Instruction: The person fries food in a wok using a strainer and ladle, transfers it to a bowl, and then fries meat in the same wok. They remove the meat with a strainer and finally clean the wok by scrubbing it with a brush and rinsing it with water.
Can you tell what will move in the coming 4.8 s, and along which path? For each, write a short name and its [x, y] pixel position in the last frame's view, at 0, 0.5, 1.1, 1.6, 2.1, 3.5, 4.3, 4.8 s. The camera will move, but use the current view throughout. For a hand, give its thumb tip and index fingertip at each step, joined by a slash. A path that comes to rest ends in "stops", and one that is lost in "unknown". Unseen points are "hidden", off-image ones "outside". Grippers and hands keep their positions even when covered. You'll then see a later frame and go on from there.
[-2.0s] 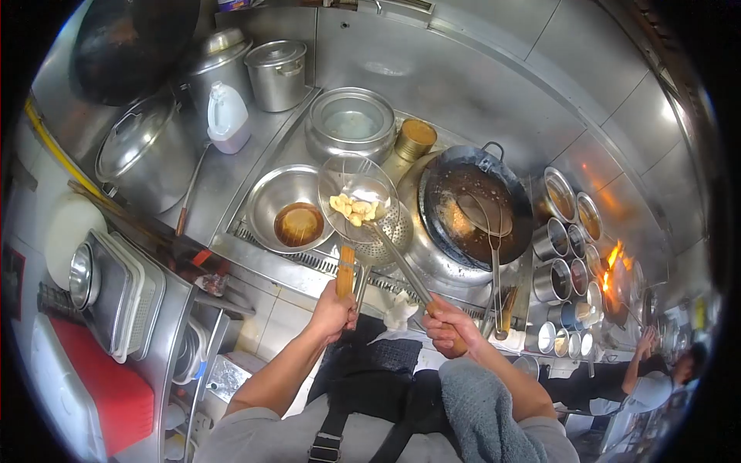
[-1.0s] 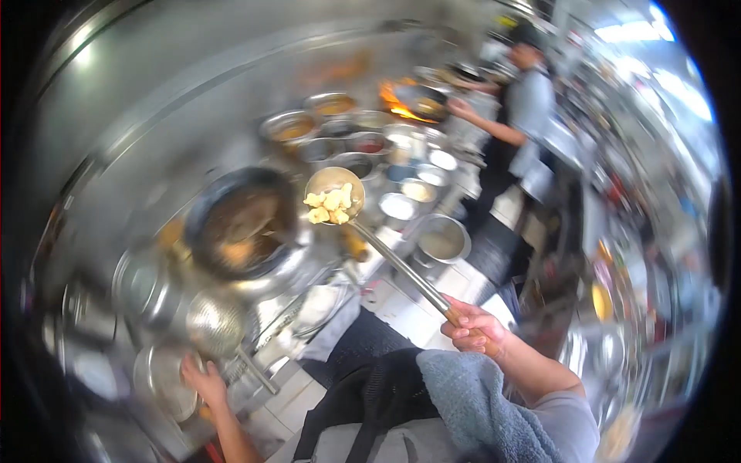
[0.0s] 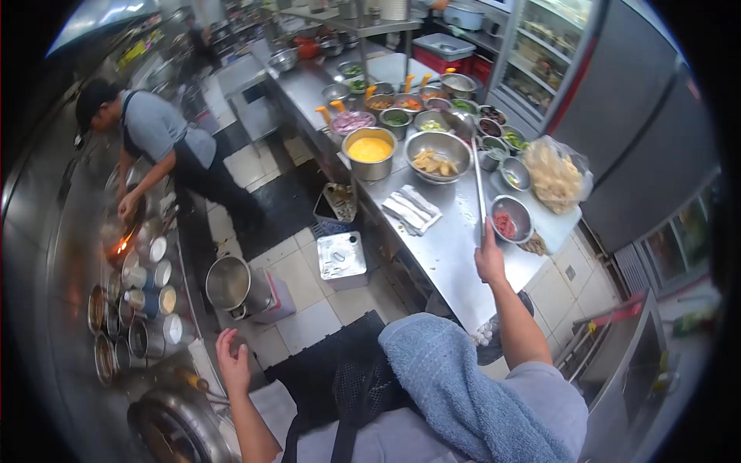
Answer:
long steel ladle: [478, 181] [251, 257] [191, 361] [175, 367] [182, 366] stops
fine mesh skimmer with metal handle: [165, 443] [165, 443] [165, 443] [165, 443] [143, 430] outside stops
left hand: [243, 345]/[235, 329] [221, 429]/[207, 412] outside outside outside outside [190, 410]/[183, 397] [278, 319]/[276, 305]
right hand: [480, 248]/[492, 216] [319, 305]/[293, 280] [223, 370]/[200, 370] [182, 405]/[173, 394] [164, 423]/[158, 421] outside [313, 286]/[303, 274] [505, 241]/[516, 236]

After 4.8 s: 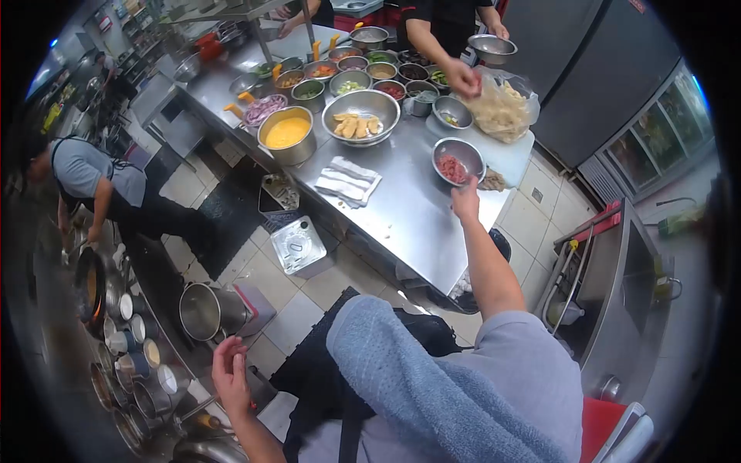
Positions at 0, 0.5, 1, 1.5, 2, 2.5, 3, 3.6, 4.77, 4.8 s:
small steel bowl: [459, 162] [464, 173] [340, 213] [235, 450] outside outside outside outside outside outside
long metal tongs: [230, 435] [230, 435] [230, 435] [230, 435] [221, 437] outside outside outside outside outside
sliced red meat: [453, 168] [459, 175] [334, 214] [238, 452] outside outside outside outside outside outside
left hand: [238, 350]/[231, 336] [265, 314]/[260, 300] [267, 323]/[253, 307] [266, 454]/[248, 445] outside outside outside outside outside outside
right hand: [457, 187]/[468, 178] [468, 197]/[474, 192] [383, 222]/[379, 215] [239, 408]/[217, 409] [239, 434]/[214, 427] [157, 445]/[146, 452] outside outside outside outside

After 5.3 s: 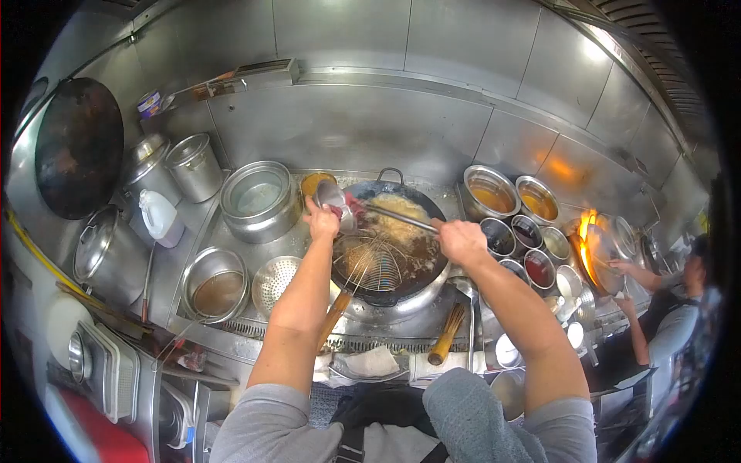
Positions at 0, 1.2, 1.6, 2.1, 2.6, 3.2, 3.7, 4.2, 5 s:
small steel bowl: [335, 206] [345, 203] [326, 209] [309, 228] [280, 271] outside outside hidden hidden
long metal tongs: [402, 218] [408, 242] [420, 233] [388, 249] [462, 281] [419, 279] [436, 312] [452, 345] [463, 354]
left hand: [326, 201]/[307, 193] [334, 195]/[323, 175] [315, 204]/[299, 188] [293, 220]/[282, 204] [259, 271]/[249, 264] outside unknown
right hand: [442, 238]/[440, 225] [443, 253]/[443, 230] [448, 258]/[452, 247] [437, 287]/[437, 259] [465, 316]/[475, 298] [391, 330]/[395, 314] [367, 360]/[375, 345] [431, 378]/[441, 365] [457, 382]/[468, 364]

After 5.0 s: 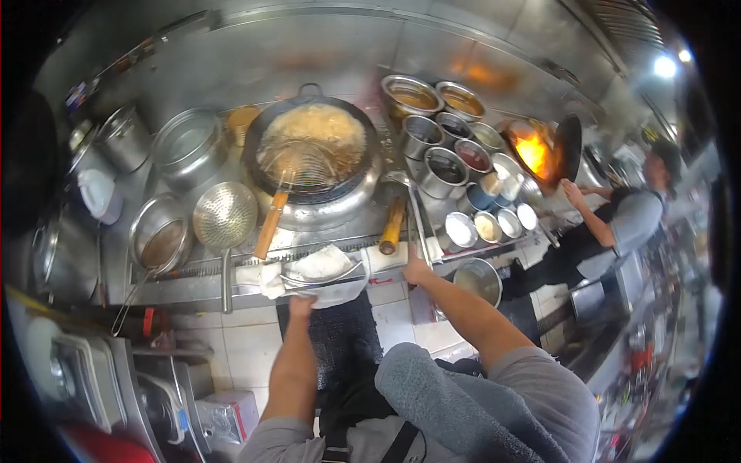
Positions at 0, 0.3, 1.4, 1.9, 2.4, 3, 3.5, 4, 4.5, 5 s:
wire spider strainer with wooden handle: [289, 176] [289, 176] [289, 176] [294, 171] [275, 169] [269, 169] [267, 168] [265, 169] [271, 169] [272, 170]
fine mesh skimmer with metal handle: [156, 255] [156, 255] [143, 221] [345, 82] [363, 124] [352, 123] [332, 147] [333, 130] [346, 122] [349, 115]
large white cloth: [336, 292] [316, 314] hidden [322, 297] stops
left hand: [315, 295]/[308, 295] [295, 356]/[290, 354] [173, 306]/[169, 305] [259, 258]/[247, 232] [223, 234]/[230, 205] [214, 223]/[222, 200] [218, 221]/[221, 201] [216, 232]/[222, 210] [219, 241]/[224, 215] [220, 241]/[226, 213]
right hand: [414, 263]/[421, 245] [376, 245]/[380, 224] [205, 356]/[195, 333] [325, 211]/[324, 200] [384, 188]/[379, 154] [397, 158]/[387, 139] [364, 170]/[357, 155] [359, 187]/[359, 161] [337, 193]/[349, 165] [349, 185]/[359, 156]

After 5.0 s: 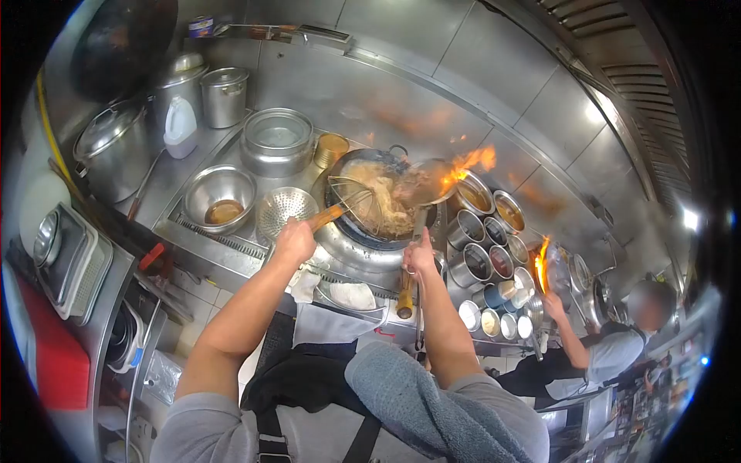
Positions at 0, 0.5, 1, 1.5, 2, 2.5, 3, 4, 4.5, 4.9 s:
wire spider strainer with wooden handle: [351, 203] [352, 206] [356, 208] [361, 206] [367, 202] [372, 201] [376, 200] stops
fine mesh skimmer with metal handle: [427, 191] [427, 188] [427, 192] [422, 190] [424, 190] [430, 190] [429, 183] [429, 183] [429, 179] [404, 185]
left hand: [301, 235]/[315, 217] [307, 235]/[320, 219] [313, 241]/[323, 226] [314, 238]/[326, 221] [319, 232]/[329, 218] [323, 222]/[332, 210] [328, 220]/[335, 208] [325, 239]/[333, 225] [315, 248]/[325, 235] [325, 250]/[332, 233]
right hand: [411, 244]/[426, 226] [436, 256]/[443, 224] [446, 268]/[446, 235] [443, 269]/[440, 238] [445, 268]/[443, 238] [449, 268]/[446, 238] [454, 263]/[449, 233] [457, 261]/[450, 232] [466, 255]/[457, 225] [461, 233]/[443, 213]

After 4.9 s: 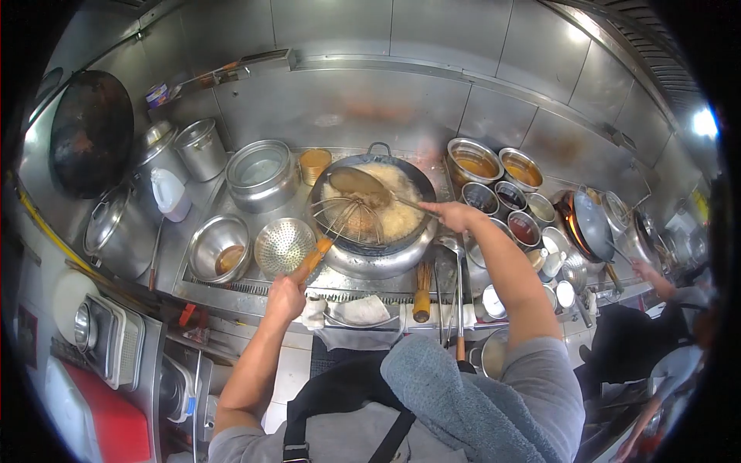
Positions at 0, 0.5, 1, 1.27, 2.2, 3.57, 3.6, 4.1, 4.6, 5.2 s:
wire spider strainer with wooden handle: [343, 222] [340, 222] [341, 224] [339, 223] [346, 225] [352, 221] [353, 220] [344, 218] [349, 208] [350, 213]
fine mesh skimmer with metal handle: [370, 189] [392, 132] [396, 172] [408, 163] [307, 147] [383, 183] [383, 183] [421, 160] [395, 211] [373, 178]
left hand: [300, 284]/[304, 265] [301, 276]/[306, 262] [300, 278]/[302, 264] [304, 278]/[306, 264] [327, 292]/[325, 274] [332, 281]/[319, 257] [331, 282]/[319, 257] [304, 261]/[302, 244] [312, 250]/[308, 235] [317, 277]/[308, 252]
right hand: [450, 221]/[424, 204] [475, 217]/[454, 181] [473, 249]/[449, 222] [478, 249]/[459, 220] [426, 212]/[392, 181] [477, 253]/[452, 226] [476, 254]/[452, 227] [455, 237]/[450, 202] [425, 240]/[422, 227] [416, 239]/[413, 224]

